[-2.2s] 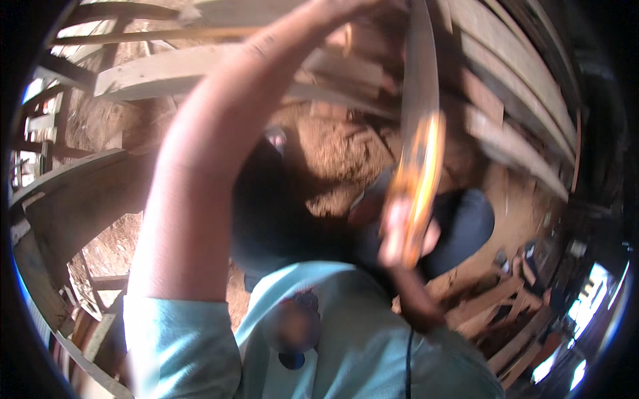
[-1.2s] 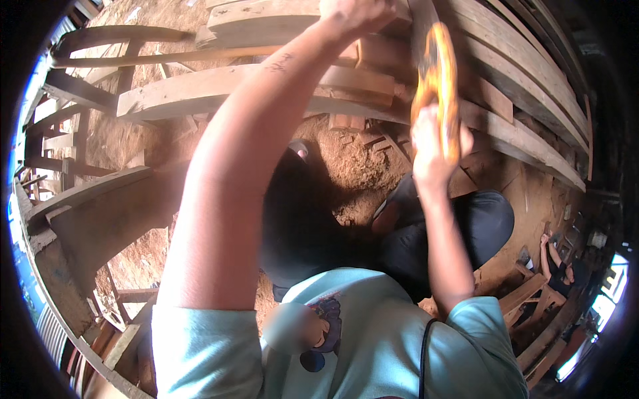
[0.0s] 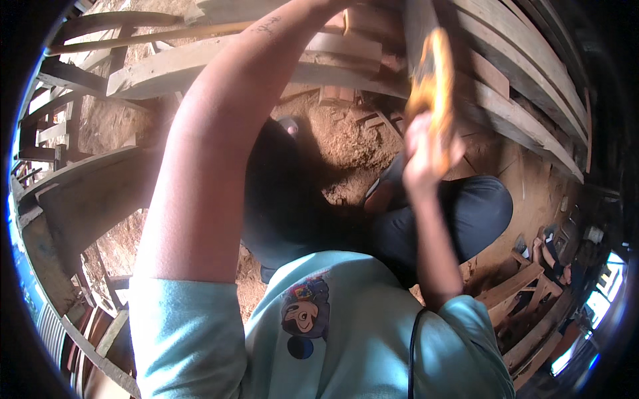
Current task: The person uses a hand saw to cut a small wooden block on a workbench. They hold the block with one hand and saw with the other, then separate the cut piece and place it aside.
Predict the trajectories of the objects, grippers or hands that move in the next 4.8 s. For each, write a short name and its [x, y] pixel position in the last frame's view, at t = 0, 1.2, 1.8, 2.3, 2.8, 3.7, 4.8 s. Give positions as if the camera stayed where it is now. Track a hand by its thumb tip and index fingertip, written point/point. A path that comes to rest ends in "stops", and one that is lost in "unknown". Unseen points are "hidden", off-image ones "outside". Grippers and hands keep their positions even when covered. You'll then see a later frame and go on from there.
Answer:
hand saw with orange handle: [429, 45] [422, 105] [422, 71] [417, 74] [466, 82] [491, 32] [473, 30]
right hand: [410, 133]/[408, 135] [403, 184]/[407, 182] [419, 157]/[419, 158] [420, 167]/[419, 164] [480, 165]/[476, 173] [512, 84]/[519, 88] [496, 70]/[503, 33]

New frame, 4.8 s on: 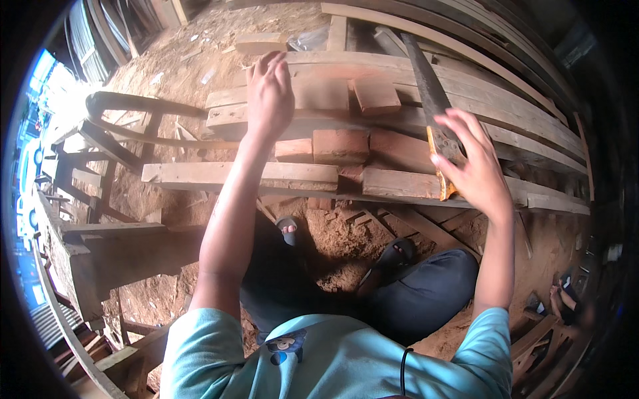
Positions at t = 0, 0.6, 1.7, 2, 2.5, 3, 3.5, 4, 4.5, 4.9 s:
small wooden block offcut: [376, 96] [373, 97] [399, 106] [387, 102] [384, 116] [381, 106] [380, 109] [388, 94] [376, 112] [232, 114]
left hand: [287, 68]/[286, 48] [309, 73]/[290, 42] [388, 142]/[379, 108] [380, 126]/[370, 108] [367, 111]/[365, 112] [367, 104]/[356, 82] [378, 111]/[359, 83] [361, 101]/[354, 93] [356, 124]/[351, 90] [225, 127]/[223, 116]
right hand: [441, 160]/[442, 121] [385, 117]/[362, 72] [375, 108]/[408, 81] [389, 113]/[407, 80] [399, 108]/[395, 97] [412, 104]/[392, 104] [412, 111]/[383, 114] [409, 106]/[405, 92] [390, 125]/[402, 85] [401, 126]/[404, 97]

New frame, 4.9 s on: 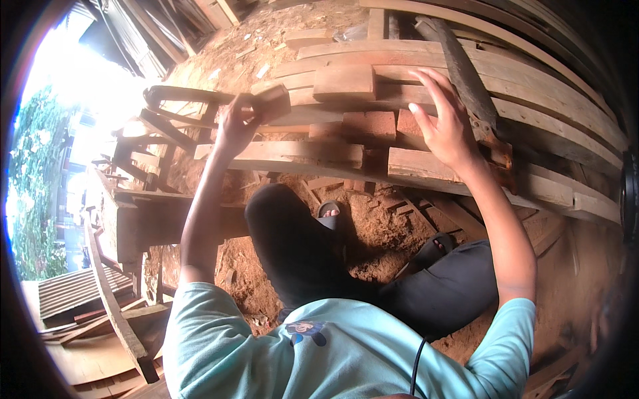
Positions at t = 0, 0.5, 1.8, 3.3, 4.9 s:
small wooden block offcut: [270, 103] [289, 123] [317, 109] [315, 110] [332, 126]
left hand: [263, 114]/[261, 105] [284, 130]/[278, 118] [307, 118]/[302, 103] [305, 120]/[297, 109] [322, 121]/[328, 117]
right hand: [418, 104]/[414, 73] [432, 117]/[424, 98] [414, 118]/[403, 98] [352, 139]/[352, 130] [366, 132]/[358, 111]

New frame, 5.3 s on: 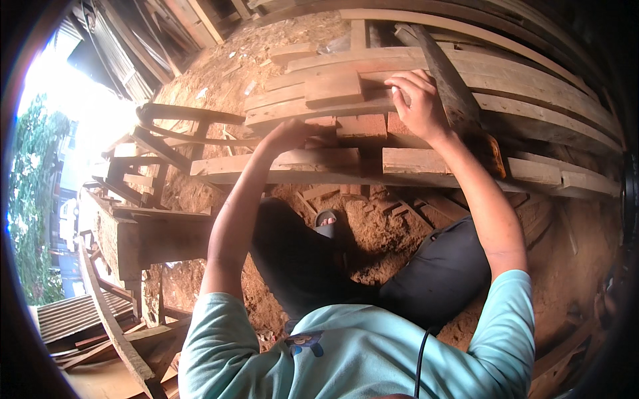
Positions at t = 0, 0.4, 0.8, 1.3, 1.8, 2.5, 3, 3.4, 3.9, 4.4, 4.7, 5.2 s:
hand saw with orange handle: [460, 103] [460, 103] [460, 103] [460, 103] [460, 103] [460, 103] [460, 103] [460, 103] [460, 103] [458, 101] [452, 92] [466, 74]
larger wooden block: [333, 88] [333, 88] [333, 88] [333, 88] [332, 86] [351, 121] [348, 124] [348, 124] [348, 124] [350, 123] [349, 123] [355, 119]
left hand: [306, 137]/[323, 133] [296, 133]/[303, 132] [264, 93]/[266, 88] [217, 133]/[212, 122] [344, 107]/[347, 67] [353, 139]/[359, 101] [301, 88]/[282, 66] [291, 94]/[301, 89] [276, 94]/[286, 82] [349, 138]/[344, 89] [346, 137]/[345, 91] [359, 130]/[351, 91]
right hand: [395, 90]/[390, 85] [414, 88]/[407, 83] [448, 98]/[441, 89] [473, 101]/[467, 89] [464, 108]/[459, 93] [460, 117]/[463, 93] [464, 130]/[471, 94] [464, 116]/[471, 86] [461, 123]/[467, 99] [466, 182]/[462, 143] [469, 159]/[464, 126] [486, 111]/[490, 89]

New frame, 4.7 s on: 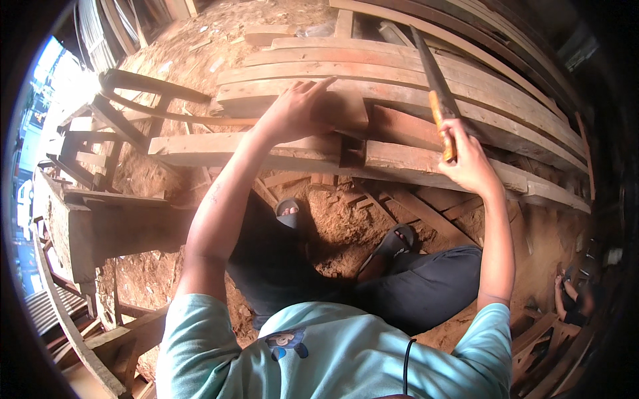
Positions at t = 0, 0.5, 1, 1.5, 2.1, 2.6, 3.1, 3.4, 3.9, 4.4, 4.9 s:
hand saw with orange handle: [441, 95] [460, 81] [437, 75] [439, 78] [435, 78] [444, 70] [435, 69] [443, 73] [402, 75] [380, 76] [381, 86]
larger wooden block: [335, 110] [346, 106] [352, 80] [354, 77] [351, 62] [350, 64] [359, 69] [361, 79] [352, 79] [338, 79] [337, 78]
left hand: [328, 124]/[336, 76] [346, 118]/[345, 77] [357, 92]/[348, 56] [342, 98]/[343, 61] [338, 78]/[339, 62] [332, 73]/[332, 52] [346, 85]/[349, 69] [352, 97]/[350, 65] [338, 98]/[323, 61] [346, 98]/[330, 63] [353, 96]/[331, 59]
right hand: [450, 160]/[450, 129] [475, 119]/[483, 100] [461, 114]/[467, 88] [465, 107]/[462, 95] [460, 111]/[459, 94] [469, 107]/[472, 90] [466, 106]/[468, 88] [471, 110]/[474, 92] [429, 117]/[429, 99] [412, 116]/[412, 96] [402, 132]/[401, 141]

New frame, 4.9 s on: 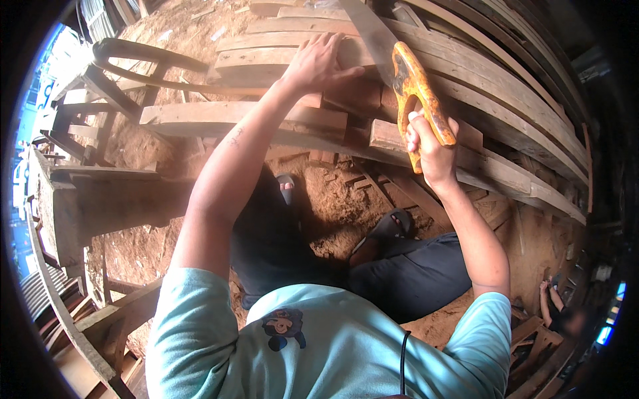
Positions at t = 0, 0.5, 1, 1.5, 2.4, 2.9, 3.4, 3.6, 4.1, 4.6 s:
hand saw with orange handle: [395, 65] [394, 65] [387, 57] [390, 62] [396, 78] [402, 107] [407, 95] [403, 94] [392, 29] [377, 15]
right hand: [413, 116]/[411, 125] [408, 116]/[412, 126] [402, 112]/[401, 124] [404, 113]/[403, 126] [408, 135]/[410, 142] [411, 177]/[411, 183] [420, 162]/[421, 168] [417, 161]/[420, 168] [407, 66]/[412, 77] [386, 39]/[391, 51]

